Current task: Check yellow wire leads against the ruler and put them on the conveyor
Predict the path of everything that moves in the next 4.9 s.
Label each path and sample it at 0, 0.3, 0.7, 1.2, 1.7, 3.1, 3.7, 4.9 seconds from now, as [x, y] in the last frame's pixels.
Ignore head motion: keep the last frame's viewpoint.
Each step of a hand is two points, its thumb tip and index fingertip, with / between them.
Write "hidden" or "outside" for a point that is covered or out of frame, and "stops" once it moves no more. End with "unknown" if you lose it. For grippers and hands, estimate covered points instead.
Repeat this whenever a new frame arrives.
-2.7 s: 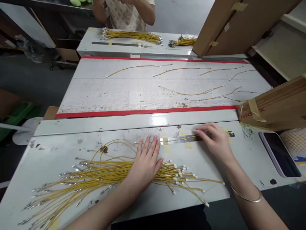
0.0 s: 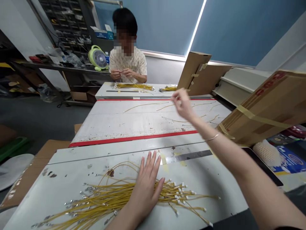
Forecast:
yellow wire lead: [176, 102] [154, 126] [156, 127] [177, 123] stops
yellow wire lead: hidden hidden hidden hidden hidden hidden [148, 185] [185, 156]
left hand: [159, 176]/[162, 157] [154, 172]/[157, 155] [155, 175]/[160, 161] [156, 174]/[161, 163] [160, 175]/[167, 164] [170, 183]/[174, 176] [170, 181]/[173, 184] [141, 170]/[137, 181]
right hand: [172, 97]/[171, 99] [148, 128]/[149, 129] [149, 129]/[150, 129] [159, 134]/[158, 132] [171, 191]/[175, 183] [181, 180]/[176, 175] [184, 168]/[182, 169] [215, 141]/[215, 141]

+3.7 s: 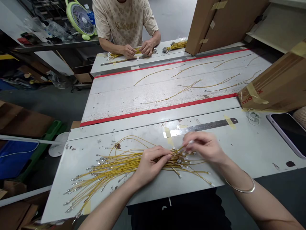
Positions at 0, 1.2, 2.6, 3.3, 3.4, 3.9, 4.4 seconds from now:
yellow wire lead: [143, 160] [192, 129] [190, 125] [189, 130] [188, 130] [188, 131] [185, 132]
left hand: [170, 154]/[174, 157] [139, 145]/[137, 154] [161, 144]/[157, 131] [165, 150]/[165, 133] [166, 149]/[165, 132] [170, 152]/[164, 134] [171, 153]/[163, 135]
right hand: [186, 143]/[184, 144] [234, 109]/[234, 109] [230, 116]/[227, 114] [231, 117]/[233, 116] [231, 117]/[233, 117] [232, 117]/[232, 118] [233, 118]/[231, 117]

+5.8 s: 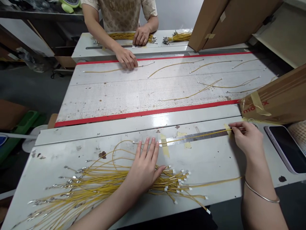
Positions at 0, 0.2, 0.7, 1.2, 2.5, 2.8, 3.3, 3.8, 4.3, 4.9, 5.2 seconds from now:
yellow wire lead: [183, 139] [183, 139] [184, 138] [183, 138] [181, 139] [181, 140] [187, 128] [153, 90] [152, 107] [155, 106] [156, 108]
left hand: [165, 164]/[158, 143] [164, 162]/[158, 143] [165, 163]/[158, 143] [164, 161]/[158, 143] [163, 161]/[158, 143] [163, 161]/[159, 142] [163, 168]/[166, 148] [159, 164]/[163, 147] stops
right hand: [233, 128]/[230, 127] [233, 128]/[229, 127] [234, 128]/[230, 127] [227, 122]/[226, 123] [165, 140]/[167, 144] [166, 140]/[167, 144] [174, 122]/[177, 126] [147, 88]/[148, 91] [143, 106]/[144, 108] [147, 106]/[146, 104] [154, 112]/[152, 109]

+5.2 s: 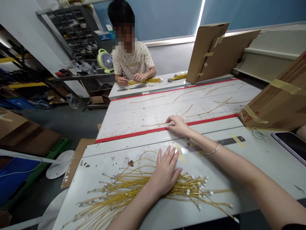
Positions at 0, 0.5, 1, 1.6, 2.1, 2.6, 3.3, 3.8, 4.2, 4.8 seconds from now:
yellow wire lead: [169, 123] [186, 112] stops
yellow wire lead: [189, 192] [189, 192] [198, 172] [217, 167] [298, 154] [249, 137] [204, 142] [198, 145] [195, 145] [194, 147]
bundle of yellow wire leads: [138, 188] [137, 179] [131, 179] stops
left hand: [179, 166]/[179, 151] [181, 172]/[183, 155] [174, 171]/[177, 162] [265, 163]/[263, 161] [245, 171]/[240, 177] [188, 152]/[190, 154] [179, 164]/[175, 149] [181, 165]/[177, 147] [183, 165]/[178, 145] [183, 167]/[176, 146]
right hand: [168, 126]/[167, 123] [205, 151]/[203, 151] [245, 173]/[239, 165] [274, 160]/[269, 158] unknown

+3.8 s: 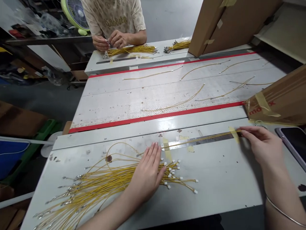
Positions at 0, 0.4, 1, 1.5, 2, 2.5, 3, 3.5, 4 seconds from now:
right hand: [241, 131]/[241, 128] [240, 131]/[239, 130] [240, 131]/[239, 130] [242, 133]/[236, 133] [242, 133]/[236, 132] [173, 143]/[173, 145] [168, 144]/[169, 147] stops

